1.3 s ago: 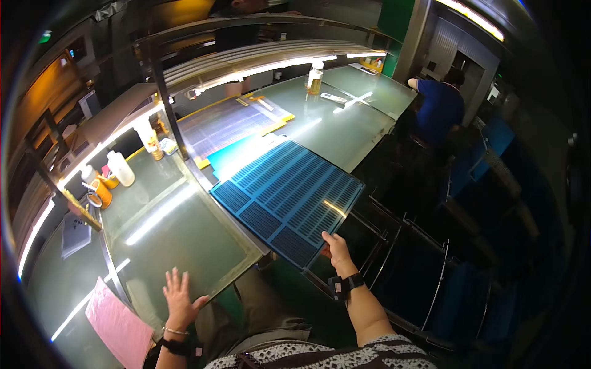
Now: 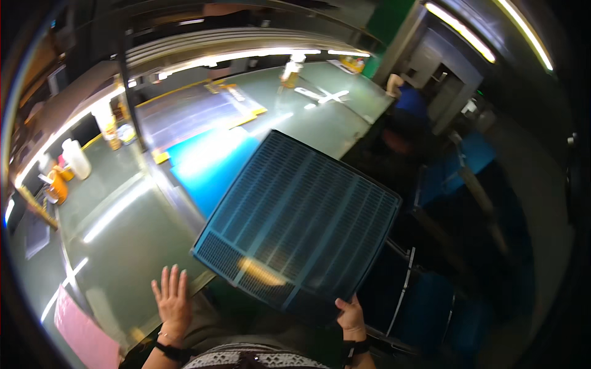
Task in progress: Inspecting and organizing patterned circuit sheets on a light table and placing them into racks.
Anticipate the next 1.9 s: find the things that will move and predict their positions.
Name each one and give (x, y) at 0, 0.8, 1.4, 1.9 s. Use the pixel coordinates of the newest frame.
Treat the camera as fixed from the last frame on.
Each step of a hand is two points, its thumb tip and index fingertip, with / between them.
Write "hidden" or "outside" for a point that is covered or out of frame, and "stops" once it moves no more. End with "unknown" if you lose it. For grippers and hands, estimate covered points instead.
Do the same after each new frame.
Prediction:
blue patterned circuit sheet: (297, 224) (362, 249) (357, 247) (357, 248)
right hand: (337, 300)/(342, 282) (360, 333)/(366, 319) stops

